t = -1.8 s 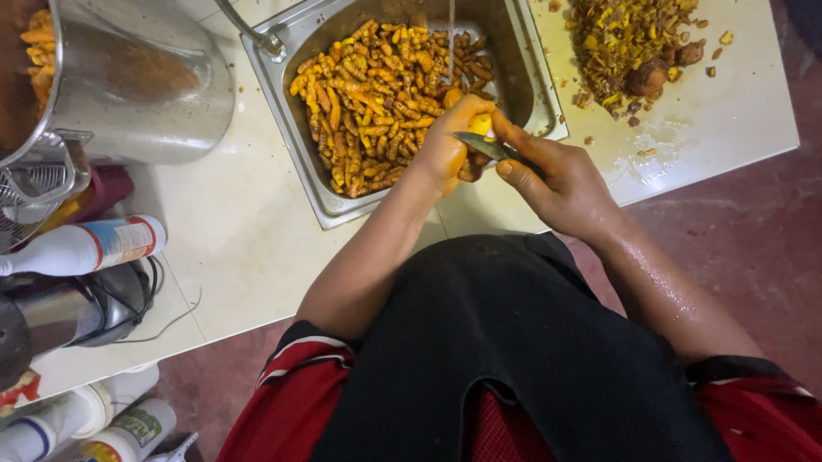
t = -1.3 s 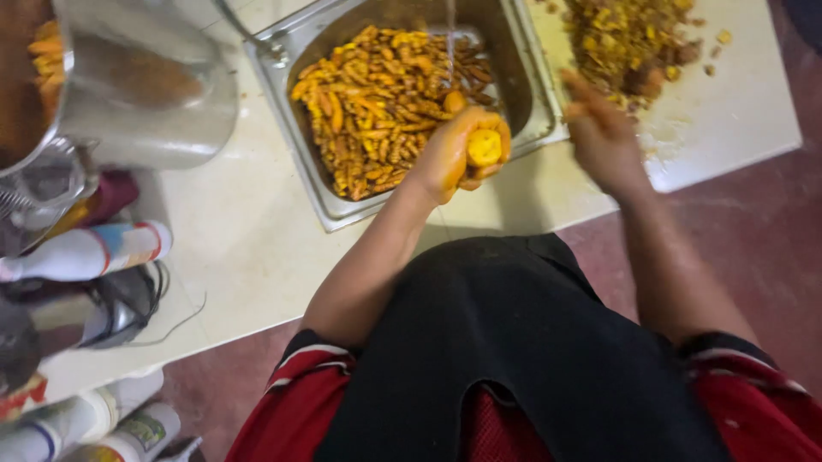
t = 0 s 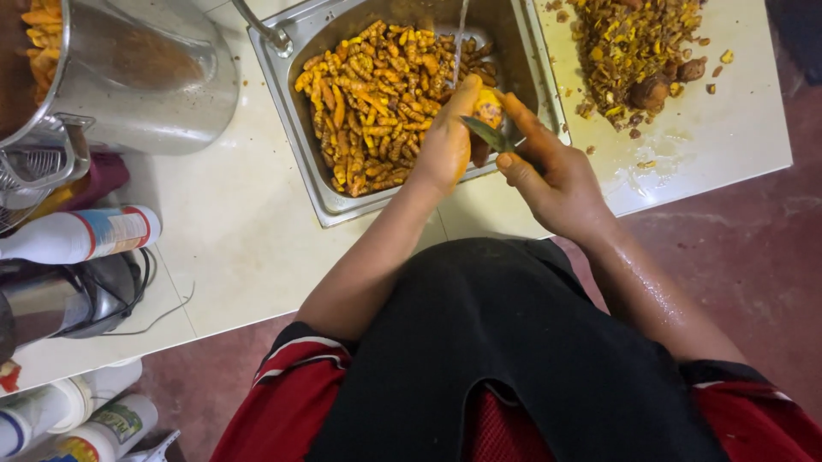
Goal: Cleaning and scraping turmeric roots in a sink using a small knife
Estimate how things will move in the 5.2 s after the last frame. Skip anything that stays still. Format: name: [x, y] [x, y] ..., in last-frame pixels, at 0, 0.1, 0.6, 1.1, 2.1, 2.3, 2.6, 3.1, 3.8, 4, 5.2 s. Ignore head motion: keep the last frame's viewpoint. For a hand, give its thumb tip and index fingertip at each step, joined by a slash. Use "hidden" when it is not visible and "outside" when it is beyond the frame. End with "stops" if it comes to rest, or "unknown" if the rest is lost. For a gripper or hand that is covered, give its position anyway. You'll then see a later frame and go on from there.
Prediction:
small knife: [498, 141] [499, 142] [513, 121] [503, 142] [600, 82] [555, 109] [500, 140] [501, 138] [498, 132] [524, 106] [489, 148]
thick round turmeric root: [487, 109] [488, 111] [498, 131] [495, 116] [481, 113] [486, 116] [488, 116] [492, 123] [491, 126] [503, 130] [476, 120]
left hand: [476, 78]/[484, 125] [475, 88]/[489, 78] [496, 110]/[519, 113] [480, 105]/[486, 86] [451, 77]/[501, 101] [471, 82]/[505, 111] [472, 84]/[492, 110] [490, 104]/[505, 120] [481, 111]/[498, 129] [492, 101]/[510, 126] [470, 98]/[484, 111]
right hand: [501, 158]/[510, 96] [502, 157]/[509, 97] [518, 137]/[512, 105] [510, 156]/[511, 107] [600, 90]/[610, 56] [547, 124]/[551, 75] [501, 154]/[502, 111] [505, 149]/[505, 121] [501, 139]/[501, 121] [528, 113]/[527, 106] [490, 164]/[494, 115]

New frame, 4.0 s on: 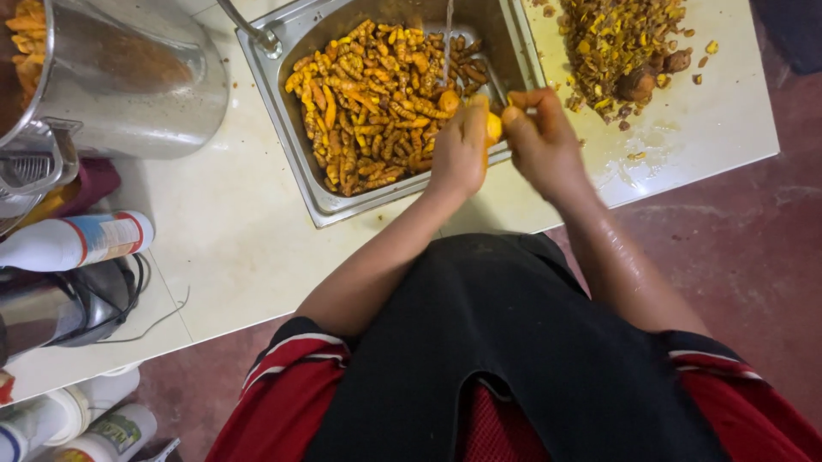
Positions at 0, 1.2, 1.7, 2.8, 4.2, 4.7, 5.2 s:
small knife: [510, 103] [476, 145] [489, 123] [478, 141] [483, 146] [483, 146] [543, 115]
thick round turmeric root: [491, 127] [464, 118] [480, 129] [469, 123] [468, 122] [469, 123] [475, 114]
left hand: [478, 99]/[497, 123] [457, 96]/[470, 109] [473, 102]/[489, 126] [471, 98]/[486, 123] [463, 102]/[482, 112] [468, 104]/[488, 113] [466, 77]/[483, 96]
right hand: [514, 109]/[513, 103] [478, 161]/[480, 111] [482, 135]/[482, 117] [478, 153]/[478, 123] [485, 160]/[483, 128] [487, 158]/[486, 129] [540, 119]/[549, 95]

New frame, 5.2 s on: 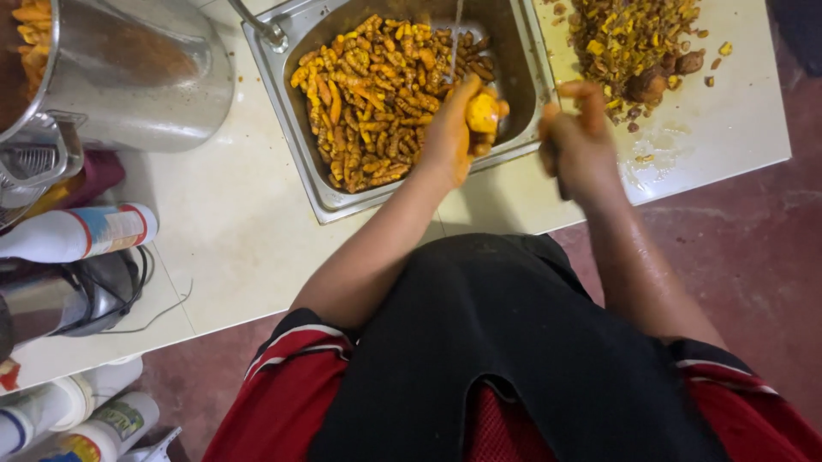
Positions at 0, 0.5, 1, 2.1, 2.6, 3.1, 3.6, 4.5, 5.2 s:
small knife: [552, 115] [572, 112] [553, 115] [496, 76] [579, 63] [488, 95] [493, 79] [488, 94] [541, 86]
thick round turmeric root: [483, 113] [469, 37] [475, 24] [491, 93] [468, 53] [482, 64] [486, 94] [479, 64] [489, 76]
left hand: [475, 76]/[491, 94] outside/[474, 19] [482, 1]/[481, 13] [482, 67]/[503, 82] [452, 28]/[481, 69] [464, 48]/[485, 48] [474, 74]/[489, 87] [478, 40]/[490, 53] [482, 39]/[501, 54]
right hand: [549, 119]/[559, 95] [573, 119]/[571, 99] [553, 124]/[549, 102] [501, 94]/[501, 80] [581, 77]/[601, 25] [492, 110]/[500, 60] [499, 96]/[498, 84] [493, 109]/[495, 65] [539, 92]/[543, 72]

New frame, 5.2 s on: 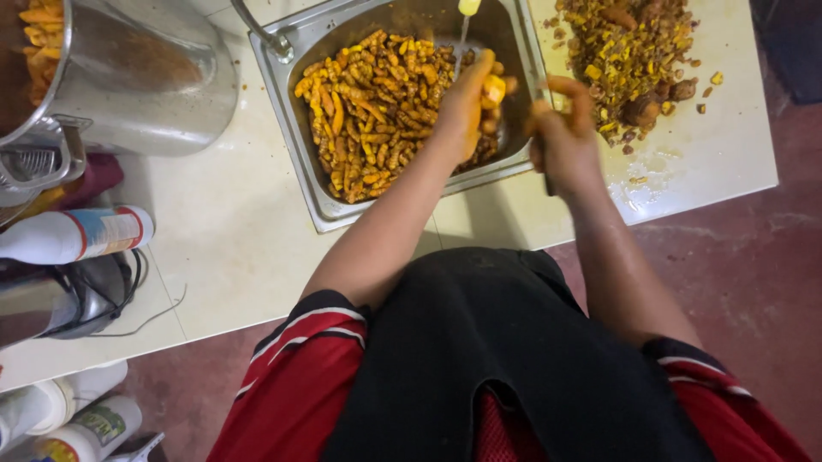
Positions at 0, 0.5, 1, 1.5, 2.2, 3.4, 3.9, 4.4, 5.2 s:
small knife: [543, 103] [590, 128] [586, 139] [597, 141] [583, 118] [520, 88] [608, 117] [585, 110] [567, 118]
thick round turmeric root: [492, 90] [456, 88] [427, 86] [404, 85] stops
long slender turmeric root: hidden hidden hidden [444, 102] [474, 44] [490, 71] [475, 36] [470, 31] [464, 43]
right hand: [541, 108]/[545, 89] [593, 146]/[600, 127] [577, 154]/[581, 131] [581, 156]/[580, 139] [573, 140]/[585, 112] [528, 105]/[525, 68] [609, 119]/[633, 96] [576, 127]/[583, 103] [558, 130]/[563, 106]

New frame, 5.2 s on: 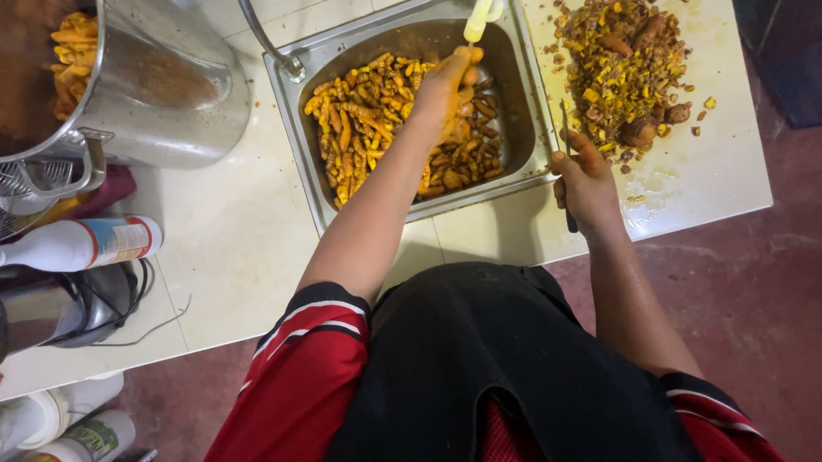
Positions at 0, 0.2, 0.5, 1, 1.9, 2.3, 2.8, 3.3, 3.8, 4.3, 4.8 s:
small knife: [566, 144] [564, 139] [544, 116] [489, 97] [486, 134] [484, 137] [494, 126] [501, 143] [517, 129] [491, 162] [487, 143]
long slender turmeric root: [467, 72] [469, 75] [474, 89] [472, 106] [474, 110] [475, 115] [486, 108] [493, 123] [501, 137] [478, 148] [460, 163]
left hand: [467, 50]/[481, 56] [459, 40]/[474, 82] [483, 67]/[491, 58] [470, 64]/[485, 81] [473, 52]/[484, 97] [495, 62]/[481, 102] [482, 87]/[503, 87] [488, 105]/[498, 99] [500, 105]/[502, 107] [482, 110]/[480, 128] [465, 114]/[462, 139]
right hand: [558, 156]/[562, 133] [555, 152]/[562, 129] [544, 136]/[532, 118] [461, 131]/[495, 115] [465, 139]/[492, 134] [465, 146]/[491, 140] [490, 135]/[506, 135] [488, 149]/[513, 144] [501, 163]/[524, 130] [476, 168]/[509, 163] [458, 182]/[499, 155]

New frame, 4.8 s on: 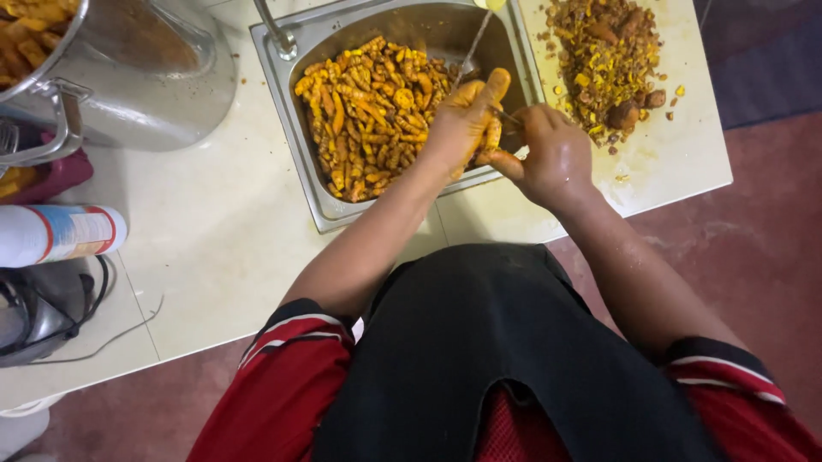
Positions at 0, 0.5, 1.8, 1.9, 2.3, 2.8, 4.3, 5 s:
small knife: [509, 117] [502, 134] [571, 63] [559, 58] [500, 59] [508, 75] [499, 118] [583, 62]
long slender turmeric root: [492, 132] [498, 109] [477, 39] [474, 52] [479, 70] [490, 87] [496, 96] [478, 45]
left hand: [503, 79]/[491, 109] [512, 54]/[499, 104] [484, 27]/[484, 11] [481, 27]/[485, 22] [482, 21]/[496, 52] [505, 36]/[504, 54] [520, 31]/[496, 70] outside/[488, 35]
right hand: [482, 155]/[515, 131] [487, 141]/[519, 132] [555, 84]/[562, 78] [541, 78]/[550, 71] [474, 103]/[506, 76] [486, 110]/[509, 88] [484, 122]/[512, 121] [585, 75]/[576, 93]

